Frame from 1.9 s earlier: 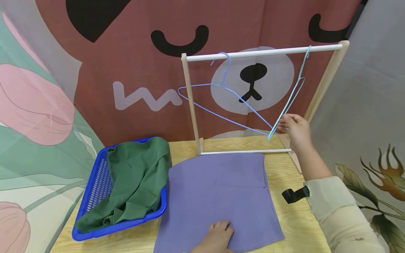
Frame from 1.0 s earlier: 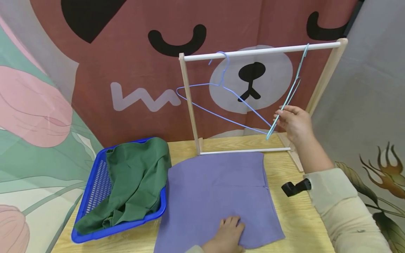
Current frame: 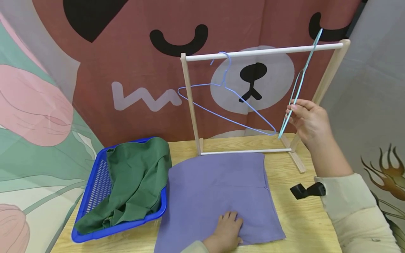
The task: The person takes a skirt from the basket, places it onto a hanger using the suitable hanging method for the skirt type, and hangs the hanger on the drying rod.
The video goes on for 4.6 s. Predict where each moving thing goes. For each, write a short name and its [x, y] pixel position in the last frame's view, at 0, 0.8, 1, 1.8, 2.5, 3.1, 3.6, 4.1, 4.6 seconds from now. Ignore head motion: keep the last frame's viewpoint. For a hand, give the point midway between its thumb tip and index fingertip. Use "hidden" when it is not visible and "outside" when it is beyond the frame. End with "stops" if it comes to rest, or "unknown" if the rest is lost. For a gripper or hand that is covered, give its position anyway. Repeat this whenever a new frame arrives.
mint green wire hanger: [299, 86] [314, 101] [317, 107] [307, 139] [298, 166] [290, 174] [287, 183] [285, 187] [283, 190]
purple skirt: [219, 200] [219, 200] [219, 200] [218, 198] [218, 197] [218, 197] [217, 197] [217, 195] [215, 191]
left hand: [244, 233] [242, 227] [242, 226] [240, 222] [237, 219] [234, 216] [235, 213] [232, 209] [224, 202]
right hand: [294, 104] [308, 124] [312, 133] [305, 165] [299, 188] [292, 200] [289, 206] [287, 212] [284, 215]

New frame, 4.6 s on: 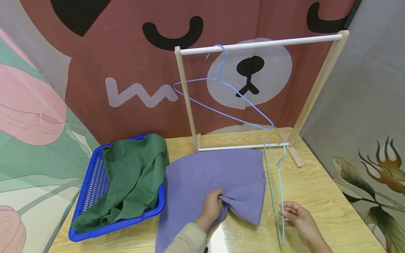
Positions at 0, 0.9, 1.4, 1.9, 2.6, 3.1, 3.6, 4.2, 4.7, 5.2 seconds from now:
mint green wire hanger: [280, 186] [275, 188] [275, 188] [273, 188] [273, 190] [268, 191] [264, 191] stops
purple skirt: [213, 187] [213, 180] [212, 179] [211, 179] [209, 178] [208, 178] [214, 180] [213, 176] [214, 178] [214, 182]
left hand: [222, 198] [216, 189] [214, 188] [213, 187] [206, 183] [208, 182] [215, 184] [222, 185] [227, 188] [229, 195]
right hand: [281, 210] [277, 214] [278, 213] [277, 212] [274, 213] [268, 217] [264, 217] [261, 217] [258, 216] [257, 217]

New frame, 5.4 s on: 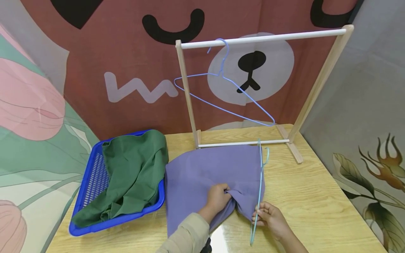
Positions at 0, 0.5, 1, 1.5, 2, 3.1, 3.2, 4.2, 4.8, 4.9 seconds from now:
mint green wire hanger: [260, 187] [253, 189] [247, 191] [246, 193] [244, 195] stops
purple skirt: [215, 181] [214, 184] [214, 186] [211, 189] stops
left hand: [231, 195] [232, 200] [233, 201] [234, 196] [235, 182] [234, 175] stops
right hand: [257, 213] [254, 214] [253, 217] [252, 218] [251, 220] [250, 220] [250, 219] [269, 186] [262, 179] [262, 178]

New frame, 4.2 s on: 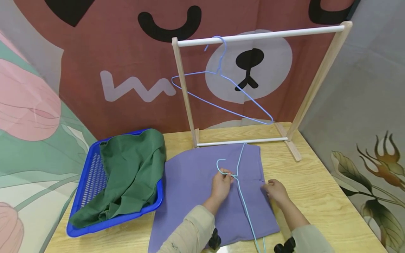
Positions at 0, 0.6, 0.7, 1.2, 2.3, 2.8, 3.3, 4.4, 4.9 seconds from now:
mint green wire hanger: [242, 196] [242, 196] [242, 196] [238, 195] [228, 195] [225, 195] [220, 195] stops
purple skirt: [208, 191] [210, 191] [210, 190] [209, 190] [220, 197] [219, 198] [217, 198] [222, 199] [222, 200]
left hand: [233, 175] [235, 175] [235, 175] [232, 174] [223, 174] [219, 174] [216, 175] [213, 173] [215, 171]
right hand: [267, 185] [261, 178] [260, 177] [259, 172] [262, 173] [264, 175] [266, 175] [273, 182] [273, 191]

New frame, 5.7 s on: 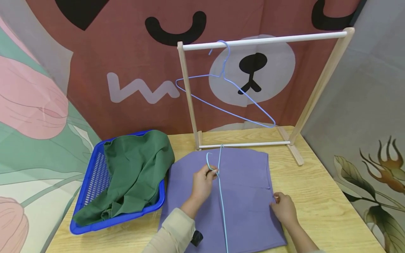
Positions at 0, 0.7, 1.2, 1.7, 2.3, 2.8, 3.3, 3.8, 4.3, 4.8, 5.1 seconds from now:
mint green wire hanger: [221, 193] [221, 190] [221, 189] [222, 189] [223, 187] [226, 186] [232, 183] [241, 181] [247, 179] [252, 177] [255, 176]
purple skirt: [224, 201] [224, 201] [224, 201] [224, 201] [222, 198] [222, 198] [224, 197] [225, 197] [225, 196] [228, 195] [229, 194]
left hand: [220, 170] [220, 168] [219, 166] [220, 164] [221, 162] [220, 163] [208, 176] [193, 178] [174, 178] [166, 180] [161, 182]
right hand: [276, 201] [253, 205] [235, 214] [225, 220] [227, 223] [231, 222] [239, 219] [247, 217] [255, 215] [261, 213] [265, 213]

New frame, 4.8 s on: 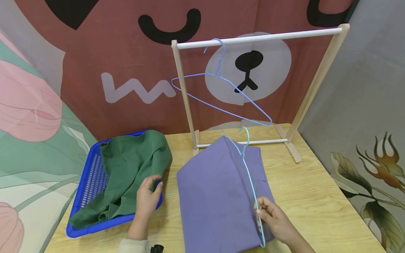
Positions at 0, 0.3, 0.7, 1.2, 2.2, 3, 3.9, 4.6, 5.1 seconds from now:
mint green wire hanger: [249, 176] [252, 175] [258, 174] [263, 173] [276, 169] [286, 166] [291, 161] [294, 153] [297, 147]
purple skirt: [225, 194] [226, 193] [230, 193] [233, 193] [242, 191] [249, 189] [256, 186] [261, 181] [265, 177]
left hand: [163, 181] [158, 182] [154, 184] [147, 187] [145, 193] [143, 195] [136, 184] [133, 178] [132, 174]
right hand: [258, 212] [262, 211] [268, 211] [273, 209] [283, 206] [291, 203] [296, 197] [299, 187] [302, 180]

